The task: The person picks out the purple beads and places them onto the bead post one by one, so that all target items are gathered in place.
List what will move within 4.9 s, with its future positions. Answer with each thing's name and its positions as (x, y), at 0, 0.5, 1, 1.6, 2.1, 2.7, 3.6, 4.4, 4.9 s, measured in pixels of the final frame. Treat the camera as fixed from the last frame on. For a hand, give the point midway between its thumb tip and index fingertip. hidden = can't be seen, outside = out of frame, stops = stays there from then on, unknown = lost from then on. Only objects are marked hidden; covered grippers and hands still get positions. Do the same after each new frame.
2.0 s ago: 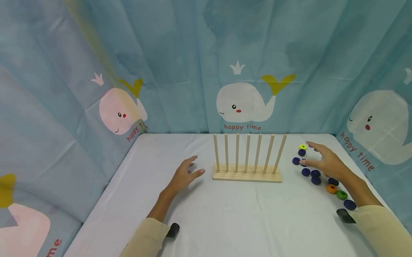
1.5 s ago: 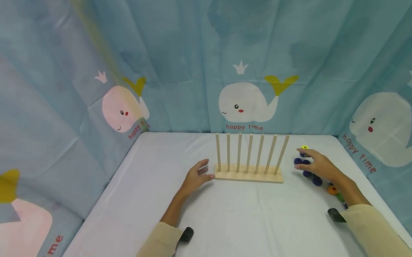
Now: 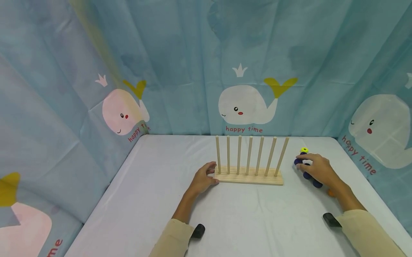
purple bead: (298, 162) (299, 156) (301, 150) (300, 143) (292, 139) (275, 138) (250, 137) (235, 138) (227, 135)
right hand: (295, 163) (295, 156) (298, 150) (298, 143) (290, 140) (274, 138) (247, 138) (230, 138) (223, 136)

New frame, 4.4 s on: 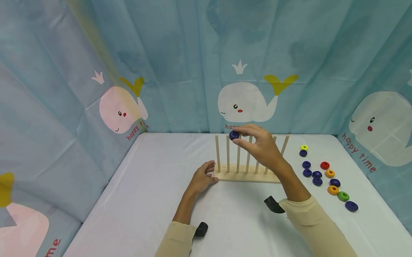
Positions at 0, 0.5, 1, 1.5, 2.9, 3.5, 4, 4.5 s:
purple bead: (234, 136) (227, 133) (219, 133) (217, 134) (219, 170) stops
right hand: (230, 136) (223, 134) (216, 134) (212, 135) (251, 131) (273, 133) (287, 135) (300, 136)

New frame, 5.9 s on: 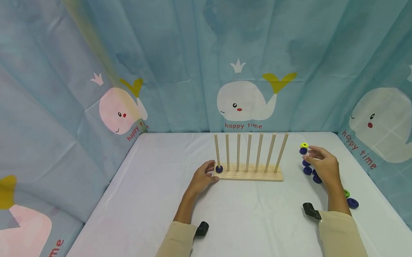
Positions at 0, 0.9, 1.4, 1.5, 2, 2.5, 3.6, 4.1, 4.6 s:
purple bead: (306, 163) (306, 162) (306, 163) (306, 162) (305, 156) (309, 149) (308, 135) (302, 133) (297, 133)
right hand: (305, 151) (303, 158) (304, 160) (304, 160) (304, 153) (306, 146) (308, 132) (301, 131) (295, 133)

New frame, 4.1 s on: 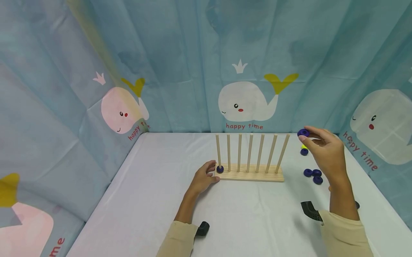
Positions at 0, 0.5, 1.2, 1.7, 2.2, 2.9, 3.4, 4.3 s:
purple bead: (303, 133) (298, 133) (288, 131) (274, 130) (258, 132) (242, 134) (233, 133) (219, 132)
right hand: (302, 132) (296, 133) (285, 132) (272, 131) (255, 132) (238, 135) (229, 134) (215, 132)

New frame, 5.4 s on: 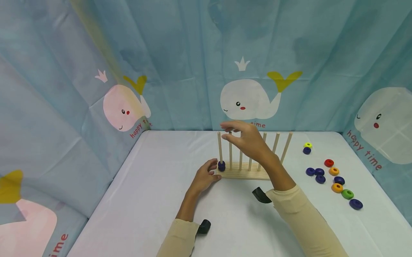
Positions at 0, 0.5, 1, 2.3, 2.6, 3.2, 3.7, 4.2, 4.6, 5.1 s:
right hand: (218, 131) (227, 131) (241, 133) (277, 133) (285, 131) (302, 130) (310, 134) (311, 142) (307, 149) (306, 159)

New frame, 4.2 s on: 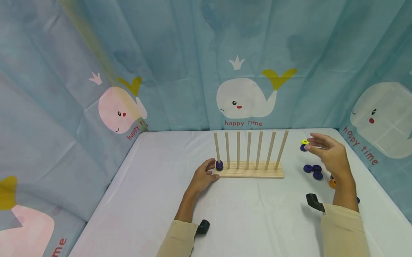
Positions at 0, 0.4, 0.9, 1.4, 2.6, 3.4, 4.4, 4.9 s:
purple bead: (308, 168) (308, 168) (308, 168) (308, 169) (306, 155) (305, 146) (301, 130) (296, 125)
right hand: (307, 139) (304, 147) (303, 157) (303, 164) (303, 153) (302, 144) (298, 130) (293, 125)

